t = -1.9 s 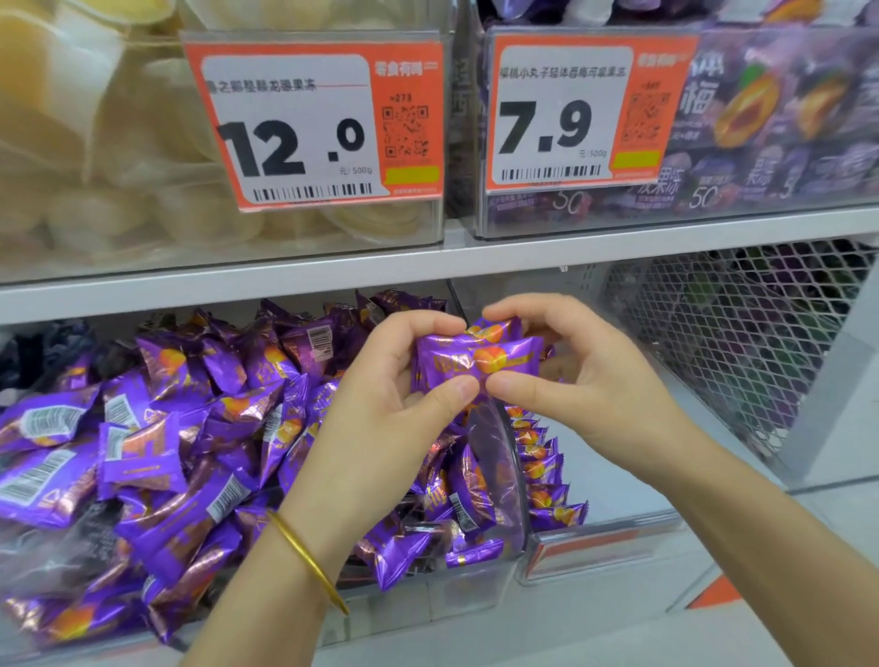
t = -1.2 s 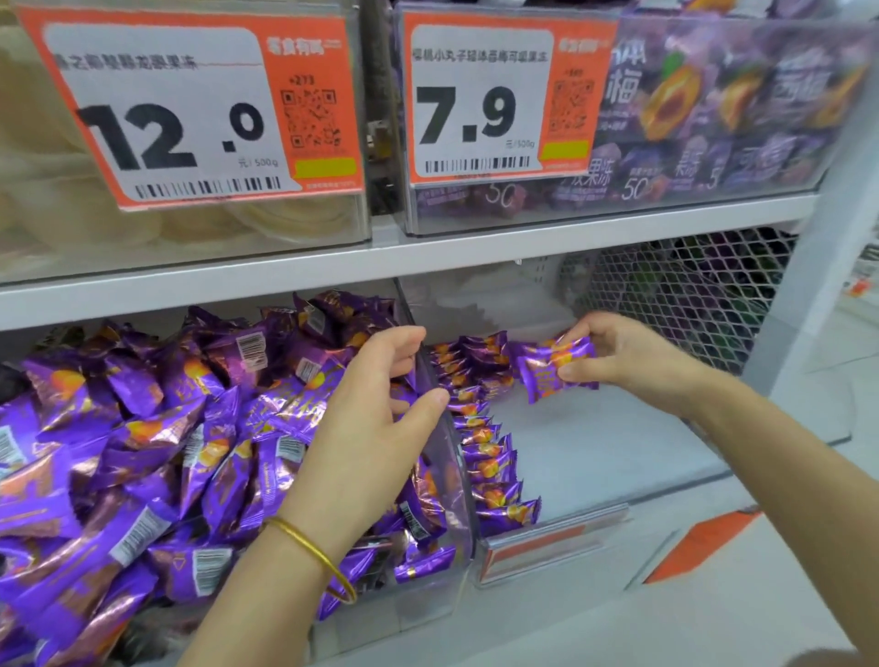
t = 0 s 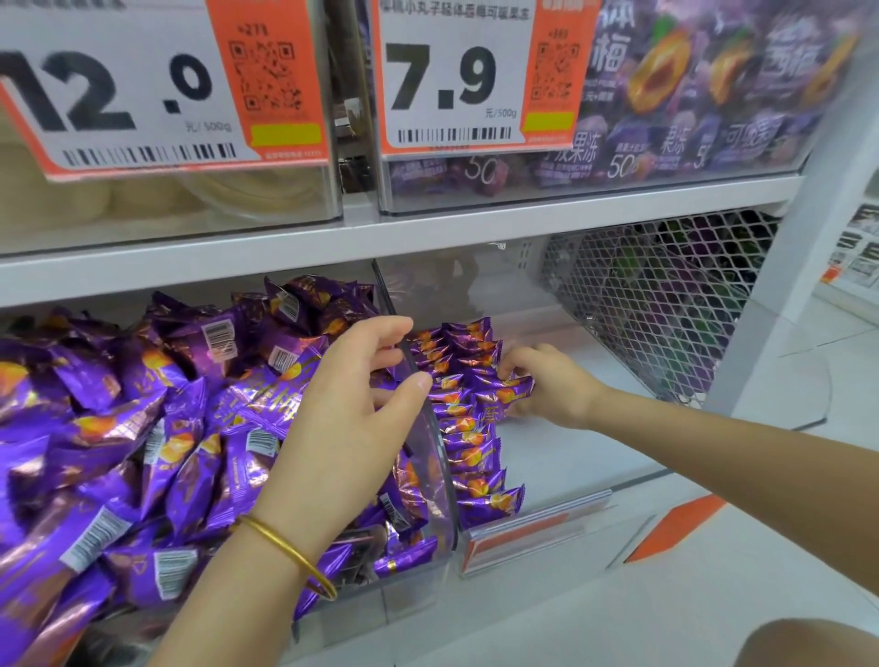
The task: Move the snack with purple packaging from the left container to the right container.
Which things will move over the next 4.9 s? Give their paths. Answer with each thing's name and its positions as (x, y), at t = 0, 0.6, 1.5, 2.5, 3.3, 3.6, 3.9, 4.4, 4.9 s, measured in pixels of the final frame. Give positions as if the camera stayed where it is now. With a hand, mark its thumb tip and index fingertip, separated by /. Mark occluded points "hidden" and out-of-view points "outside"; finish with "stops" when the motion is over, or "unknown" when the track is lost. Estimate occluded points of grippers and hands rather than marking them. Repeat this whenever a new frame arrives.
purple snack packets: hidden hidden (319, 398) (337, 360) (303, 388) (293, 403) (297, 391) (370, 381) (534, 349)
left hand: (424, 372)/(423, 316) (294, 350)/(321, 303) (315, 530)/(279, 463) (282, 351)/(299, 333) (319, 365)/(293, 322) (265, 331)/(322, 318) (350, 387)/(326, 310) (415, 401)/(383, 326) (463, 375)/(430, 304)
right hand: (505, 408)/(498, 373) (496, 378)/(498, 344) (354, 415)/(331, 360) (379, 368)/(381, 324) (339, 403)/(347, 321) (325, 412)/(320, 342) (321, 430)/(317, 329) (410, 435)/(403, 359) (553, 382)/(547, 343)

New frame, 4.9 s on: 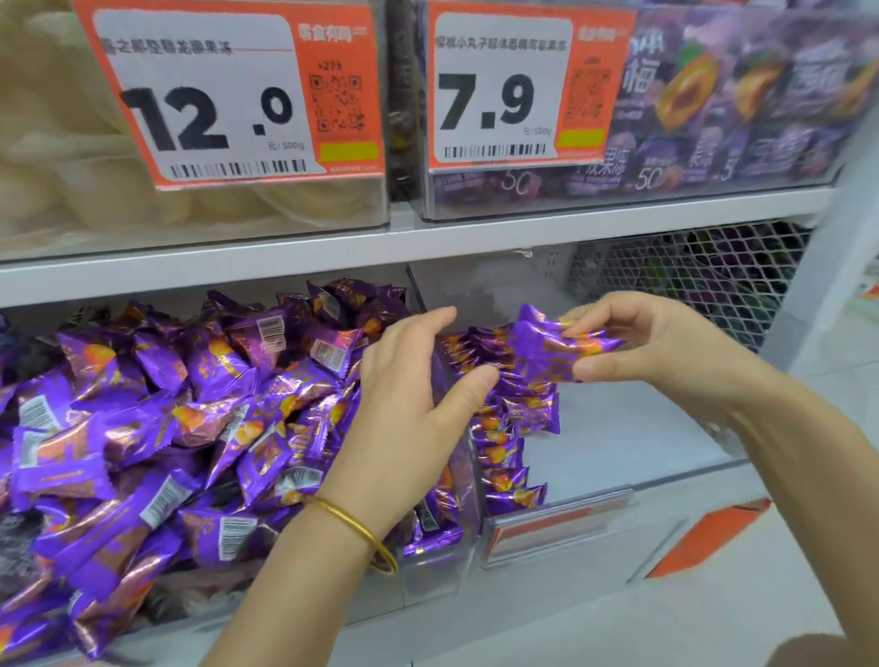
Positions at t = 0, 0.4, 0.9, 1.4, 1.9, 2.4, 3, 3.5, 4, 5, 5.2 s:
purple snack packets: (560, 349) (566, 438) (545, 432) stops
purple snack packets: hidden hidden hidden hidden hidden hidden hidden (371, 378) (363, 404) (373, 376) (380, 372)
left hand: (494, 370)/(463, 305) (489, 369)/(478, 324) (490, 373)/(483, 331) (487, 377)/(480, 332) (486, 377)/(482, 334) (359, 373)/(383, 347) (350, 615)/(405, 491) (328, 386)/(353, 388) (326, 361)/(376, 369) (330, 369)/(328, 353) (337, 360)/(332, 344)
right hand: (577, 383)/(573, 345) (583, 454)/(568, 428) (556, 445)/(542, 416) (553, 460)/(559, 393) (555, 462)/(555, 403) (500, 378)/(481, 355) (432, 467)/(394, 444) (402, 362)/(412, 322) (381, 406)/(349, 376) (424, 348)/(440, 299) (432, 363)/(424, 315)

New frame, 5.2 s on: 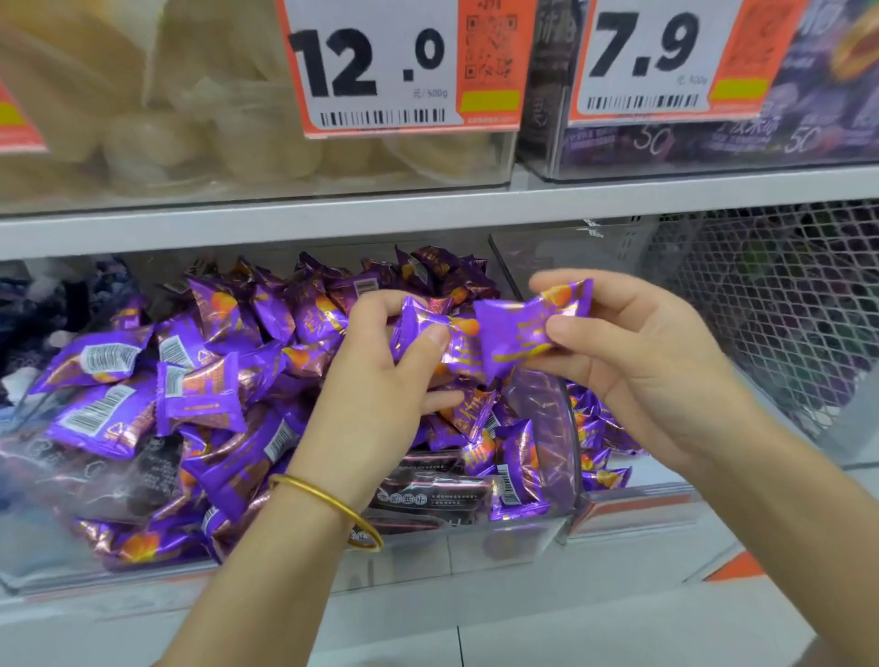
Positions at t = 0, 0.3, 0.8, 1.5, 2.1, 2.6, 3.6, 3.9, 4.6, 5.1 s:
purple snack packets: (492, 334) (490, 337) (503, 330) (566, 324) (717, 372) (690, 450) (674, 457) stops
purple snack packets: hidden hidden hidden hidden hidden hidden hidden (378, 417) (434, 349) (516, 329)
left hand: (440, 321)/(435, 306) (446, 310)/(455, 292) (498, 343)/(485, 275) (562, 348)/(531, 277) (674, 362)/(643, 300) (637, 357)/(635, 319) (380, 325)/(402, 292) (280, 355)/(322, 326) (426, 369)/(421, 322) (497, 368)/(477, 318)
right hand: (543, 330)/(535, 280) (512, 345)/(517, 323) (504, 361)/(495, 286) (560, 368)/(558, 259) (709, 388)/(689, 340) (677, 461)/(653, 420) (546, 377)/(533, 357) (378, 456)/(359, 386) (451, 373)/(440, 331) (559, 303)/(544, 277)

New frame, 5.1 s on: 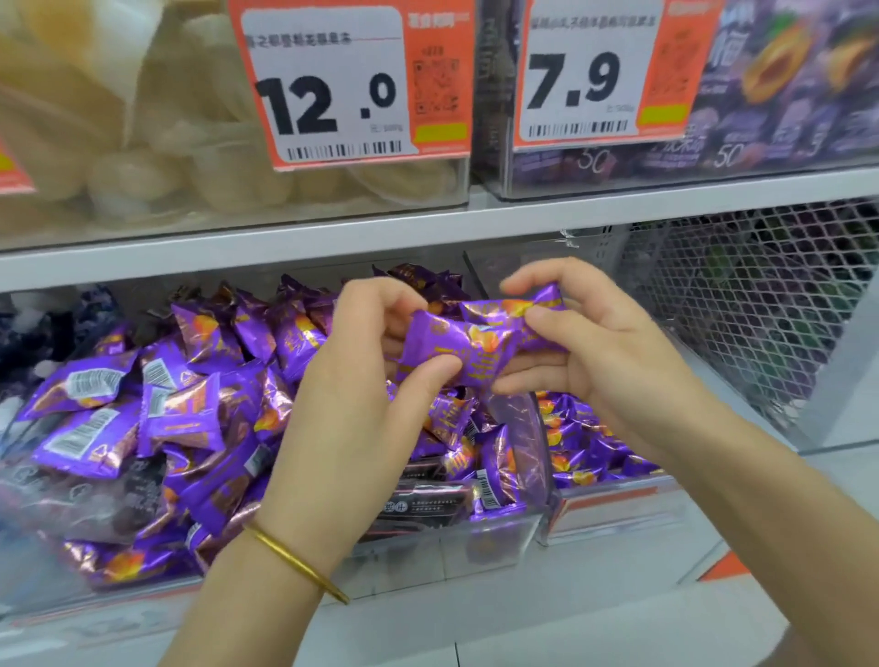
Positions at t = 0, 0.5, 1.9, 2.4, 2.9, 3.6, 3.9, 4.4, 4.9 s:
purple snack packets: (621, 463) (621, 463) (657, 458) (655, 459) (655, 457) (656, 457) (656, 457) (638, 459) (636, 457)
purple snack packets: (478, 337) (631, 338) (739, 438) (731, 446) (726, 450) (697, 462) (727, 454) (705, 450) (697, 443)
left hand: (461, 373)/(436, 327) (605, 359)/(591, 309) (645, 467)/(641, 462) (628, 463)/(633, 467) (634, 450)/(628, 459) (640, 450)/(633, 455) (637, 465)/(639, 466) (604, 446)/(604, 438) (634, 458)/(631, 438)
right hand: (519, 312)/(503, 287) (620, 352)/(621, 313) (724, 451)/(707, 429) (739, 466)/(718, 446) (736, 467)/(715, 447) (689, 472)/(693, 452) (710, 442)/(712, 433) (676, 430)/(661, 442) (695, 444)/(677, 434)

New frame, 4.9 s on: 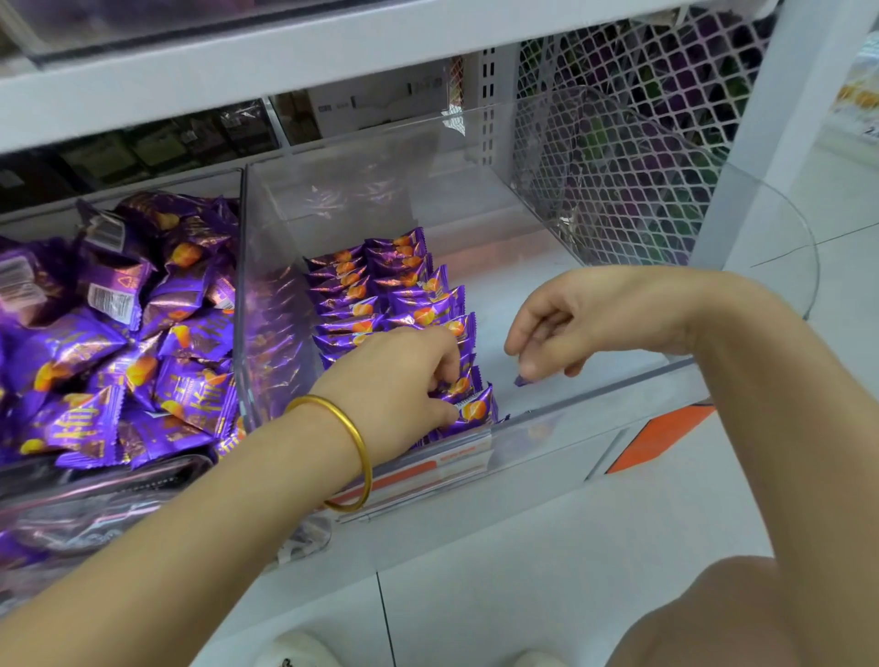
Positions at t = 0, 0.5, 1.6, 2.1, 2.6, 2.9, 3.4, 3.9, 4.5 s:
purple snack packets: (467, 402) (467, 409) (462, 392) (465, 390) (466, 391) (465, 390) (455, 394) (460, 385) (460, 385)
purple snack packets: (526, 378) (515, 406) (466, 422) (466, 422) (466, 422) (466, 422) (466, 422) (466, 422) (478, 418)
left hand: (460, 404)/(459, 380) (462, 418)/(481, 392) (447, 396)/(449, 371) (453, 396)/(449, 389) (462, 405)/(444, 388) (462, 384)/(444, 398) (434, 401)/(443, 396) (424, 369)/(443, 332) (474, 409)/(442, 339)
right hand: (523, 380)/(511, 368) (522, 418)/(509, 407) (485, 389)/(463, 382) (466, 361)/(479, 392) (484, 378)/(472, 382) (479, 376)/(477, 379) (458, 382)/(488, 385) (510, 421)/(503, 413) (500, 422)/(511, 418)

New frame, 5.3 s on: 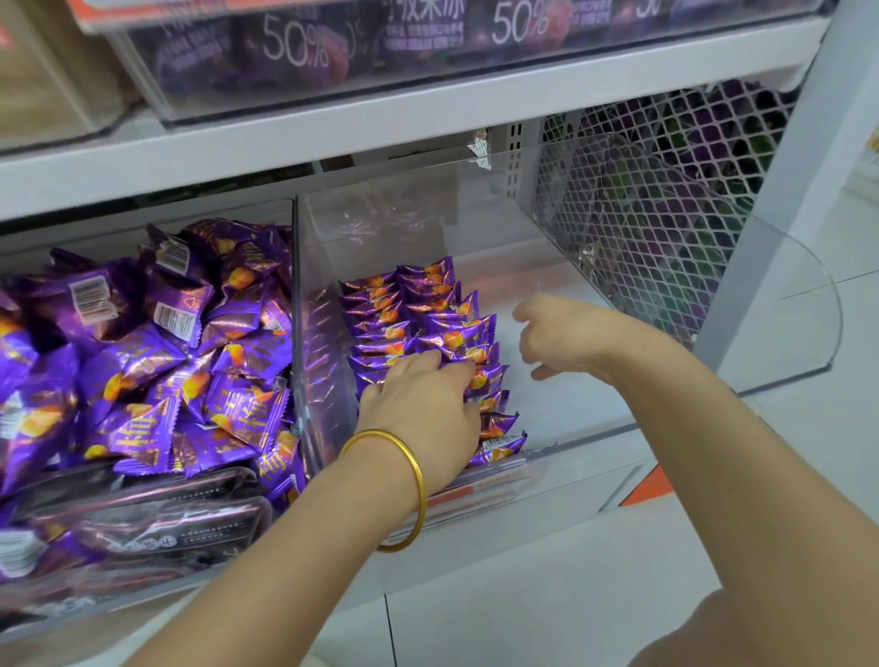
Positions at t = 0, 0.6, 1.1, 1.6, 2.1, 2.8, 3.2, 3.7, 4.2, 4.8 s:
purple snack packets: hidden hidden hidden hidden (50, 438) (99, 321) (149, 366) (207, 314) (195, 349) (228, 315)
left hand: (473, 385)/(472, 340) (481, 380)/(449, 328) (477, 346)/(462, 300) outside outside (77, 362)/(82, 323) (132, 343)/(204, 326) (171, 343)/(170, 286) (183, 348)/(195, 331) (228, 340)/(203, 260)
right hand: (525, 340)/(513, 333) (499, 335)/(486, 304) (494, 309)/(486, 277) (6, 482)/outside (72, 461)/(21, 460) (220, 285)/(165, 245) (179, 372)/(89, 334) (214, 318)/(219, 280) (197, 410)/(206, 331) (244, 363)/(235, 273)

